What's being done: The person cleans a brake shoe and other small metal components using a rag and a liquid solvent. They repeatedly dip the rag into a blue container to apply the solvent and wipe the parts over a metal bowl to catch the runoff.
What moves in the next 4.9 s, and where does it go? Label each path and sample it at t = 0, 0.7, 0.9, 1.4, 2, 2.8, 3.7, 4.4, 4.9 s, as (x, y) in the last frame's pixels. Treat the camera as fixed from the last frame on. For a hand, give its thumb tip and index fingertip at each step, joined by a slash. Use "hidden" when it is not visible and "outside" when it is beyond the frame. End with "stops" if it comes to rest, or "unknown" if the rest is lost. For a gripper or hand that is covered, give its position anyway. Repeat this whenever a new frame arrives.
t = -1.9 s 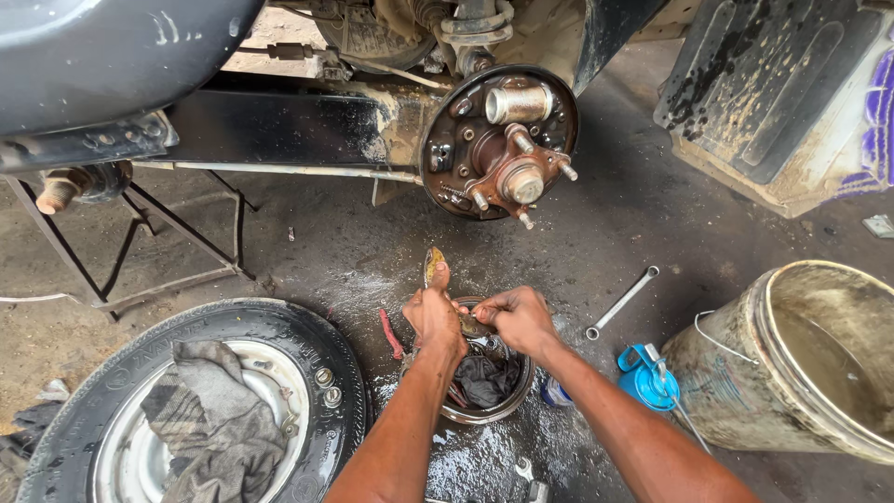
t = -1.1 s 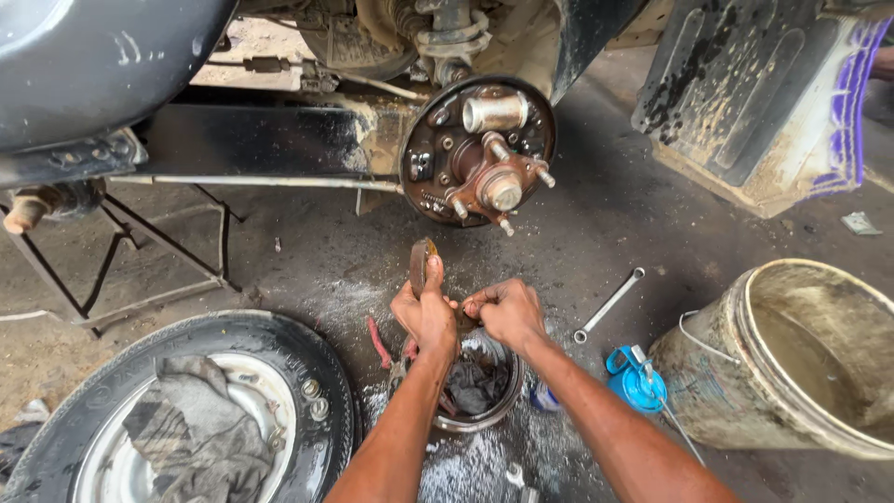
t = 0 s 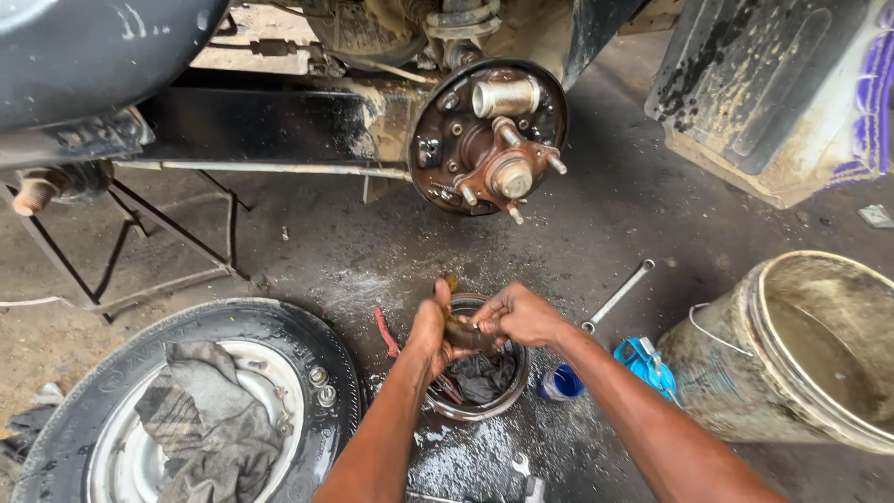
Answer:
curved yellow-brown brake shoe: (461, 330) (448, 315) (445, 316) (423, 326) (427, 306) (433, 327) (436, 330) (437, 319) (462, 338)
dark wet cleaning rag: (483, 374) (483, 374) (483, 374) (471, 371) (447, 335) (458, 342) (456, 357) (453, 339) (465, 304)
left hand: (440, 278)/(465, 301) (439, 282)/(451, 300) (433, 280)/(447, 297) (401, 289)/(423, 296) (406, 282)/(426, 289) (410, 289)/(425, 301) (414, 303)/(445, 312) (416, 294)/(447, 292) (429, 285)/(445, 315)
right hand: (479, 327)/(469, 322) (496, 342)/(462, 332) (477, 337)/(461, 331) (477, 404)/(467, 373) (446, 337)/(436, 320) (477, 339)/(460, 323) (449, 368)/(444, 352) (444, 346)/(448, 327) (455, 312)/(467, 297)

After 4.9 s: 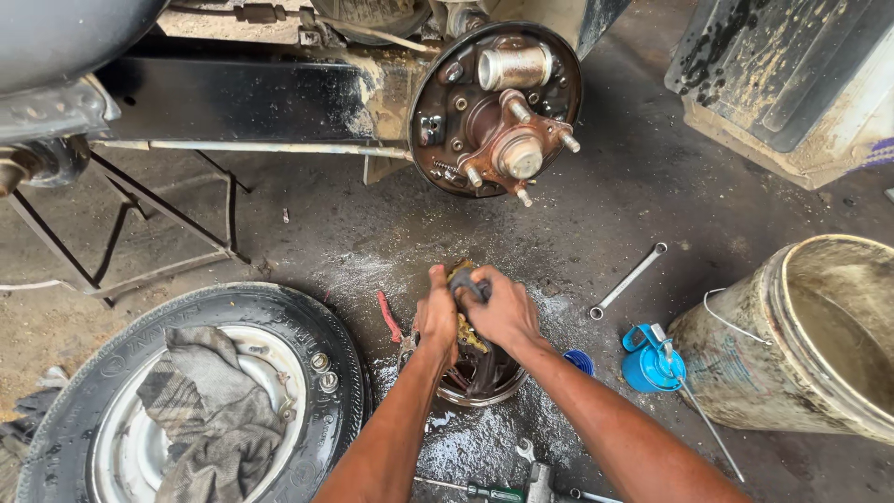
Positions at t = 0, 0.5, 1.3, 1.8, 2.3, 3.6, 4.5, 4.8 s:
curved yellow-brown brake shoe: (467, 321) (467, 322) (470, 309) (467, 320) (473, 334) (435, 310) (459, 303) (460, 285)
dark wet cleaning rag: (471, 288) (469, 298) (500, 273) (466, 275) (475, 288) (461, 339) (479, 319) (487, 308)
left hand: (433, 268)/(450, 298) (440, 282)/(469, 273) (422, 272)/(447, 267) (428, 259)/(460, 263) (422, 264)/(453, 267) (431, 272)/(442, 282) (444, 285)/(449, 266) (431, 268)/(441, 268)
right hand: (459, 295)/(472, 280) (460, 306)/(465, 291) (495, 267)/(505, 254) (451, 279)/(466, 265) (457, 288)/(468, 277) (456, 352)/(445, 342) (475, 287)/(483, 272) (488, 259)/(494, 251)

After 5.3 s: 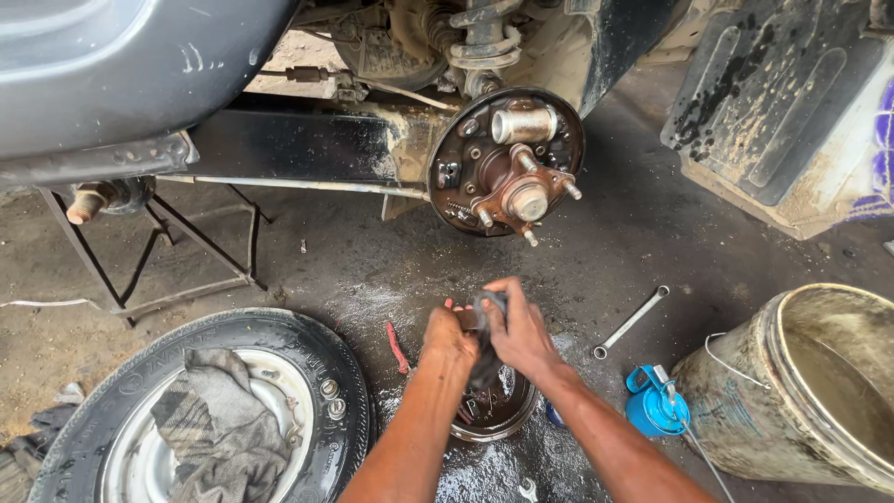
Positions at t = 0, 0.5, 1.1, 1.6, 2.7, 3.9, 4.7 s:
curved yellow-brown brake shoe: (467, 320) (446, 304) (463, 313) (468, 314) (434, 302) (454, 314) (473, 359)
dark wet cleaning rag: (487, 333) (500, 322) (493, 310) (522, 345) (479, 334) (497, 350) (511, 339)
left hand: (451, 310)/(451, 301) (418, 283)/(427, 288) (438, 297)/(449, 300) (470, 284)/(462, 300) (457, 295)/(445, 315) (467, 313)/(448, 309) (483, 318)/(490, 350)
right hand: (486, 303)/(491, 290) (516, 286)/(519, 277) (491, 302)/(493, 291) (536, 288)/(529, 283) (472, 338)/(476, 320) (484, 350)/(483, 332) (500, 336)/(499, 324)

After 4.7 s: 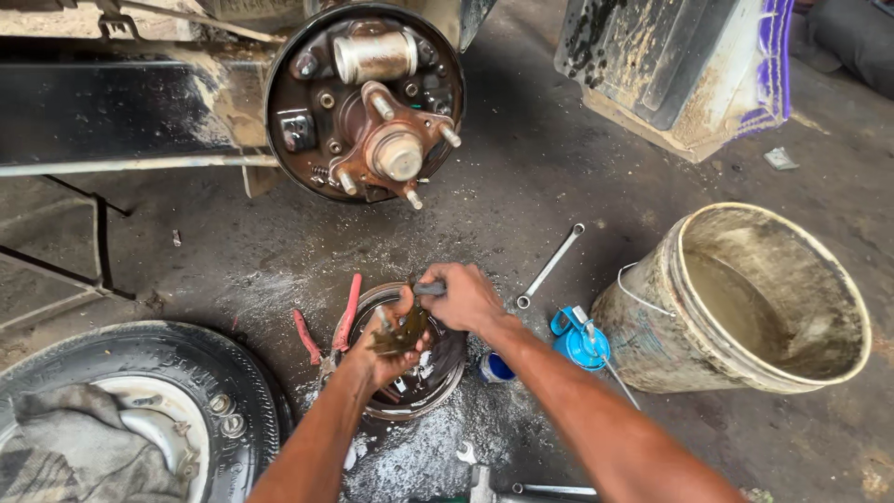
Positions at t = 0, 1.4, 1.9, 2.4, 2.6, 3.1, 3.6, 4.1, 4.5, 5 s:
curved yellow-brown brake shoe: (400, 331) (386, 318) (354, 343) (366, 350) (381, 338) (370, 358) (414, 342) (395, 329) (383, 338) (374, 358)
dark wet cleaning rag: (436, 305) (420, 346) (390, 348) (399, 352) (421, 353) (410, 330) (431, 303) (420, 288) (416, 335) (435, 295)
left hand: (404, 286)/(417, 318) (375, 279)/(366, 266) (359, 292)/(381, 309) (376, 298)/(394, 310) (390, 298)/(400, 314) (386, 323)/(404, 344) (414, 315)/(422, 332) (395, 283)/(415, 314) (388, 299)/(396, 316) (370, 303)/(384, 315)
right hand: (424, 303)/(422, 291) (407, 342)/(390, 331) (387, 354)/(367, 346) (407, 351)/(381, 345) (431, 321)/(404, 315) (401, 342)/(399, 329) (411, 286)/(425, 290) (413, 294)/(414, 276) (405, 289)/(405, 290) (433, 254)/(430, 253)

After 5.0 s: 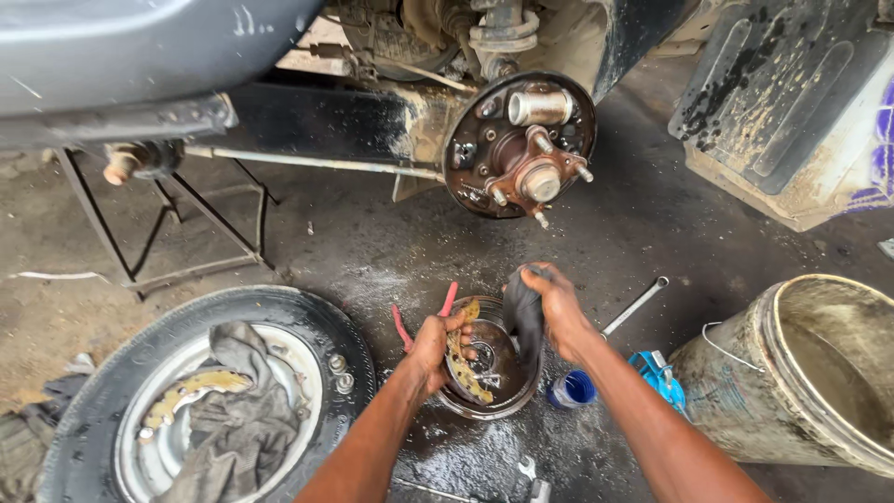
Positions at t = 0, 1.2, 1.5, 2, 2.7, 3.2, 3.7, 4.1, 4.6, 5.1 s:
curved yellow-brown brake shoe: (458, 358) (440, 315) (438, 329) (448, 326) (455, 351) (470, 351) (464, 349) (461, 358) (453, 341) (472, 352)
dark wet cleaning rag: (522, 310) (473, 332) (487, 330) (471, 303) (488, 316) (499, 349) (484, 310) (483, 311) (489, 363) (489, 363)
left hand: (462, 310)/(472, 322) (419, 287)/(425, 285) (437, 288)/(451, 283) (479, 357)/(485, 345) (457, 374)/(457, 356) (461, 382)/(467, 365) (462, 376)/(461, 353) (473, 382)/(471, 365) (456, 288)/(473, 315) (471, 306)/(464, 284)
right hand: (527, 274)/(523, 274) (460, 349)/(458, 326) (483, 328)/(487, 295) (457, 308)/(451, 291) (467, 317)/(462, 307) (482, 299)/(489, 296) (493, 324)/(472, 300) (476, 326)/(464, 305) (519, 336)/(532, 314) (586, 402)/(589, 390)

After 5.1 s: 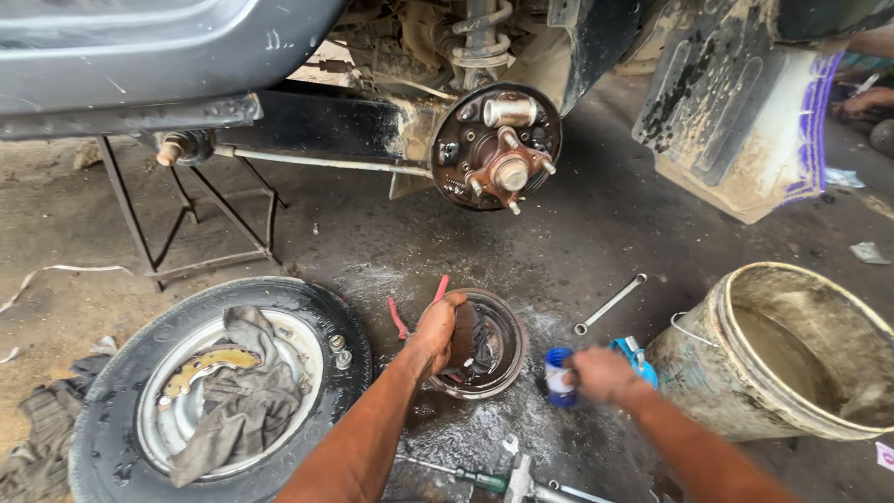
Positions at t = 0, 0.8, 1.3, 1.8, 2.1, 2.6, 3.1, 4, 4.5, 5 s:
curved yellow-brown brake shoe: (460, 335) (473, 309) (483, 306) (465, 293) (455, 295) (235, 316) (235, 354) (240, 374) stops
dark wet cleaning rag: (483, 345) (483, 345) (483, 345) (483, 345) (483, 345) (483, 345) (483, 345) (483, 345) (464, 318) (499, 294)
small blue solvent container: (560, 377) (560, 273) (574, 271) (541, 274) (523, 280) (483, 297) (464, 315) (558, 382) (523, 357) (523, 357)
left hand: (458, 293)/(453, 275) (503, 267)/(503, 268) (512, 275)/(486, 262) (464, 273)/(445, 265) (456, 271)/(440, 263) (265, 273)/(249, 272) (216, 324)/(212, 318) (454, 368)/(457, 357) (452, 381)/(454, 366) (457, 366)/(453, 361)
right hand: (566, 384)/(569, 374) (514, 277)/(525, 244) (529, 271)/(540, 246) (523, 288)/(546, 273) (510, 293)/(531, 279) (486, 304)/(503, 284) (483, 321)/(497, 301) (557, 387)/(563, 371) (482, 355)/(462, 308) (503, 316)/(498, 299)

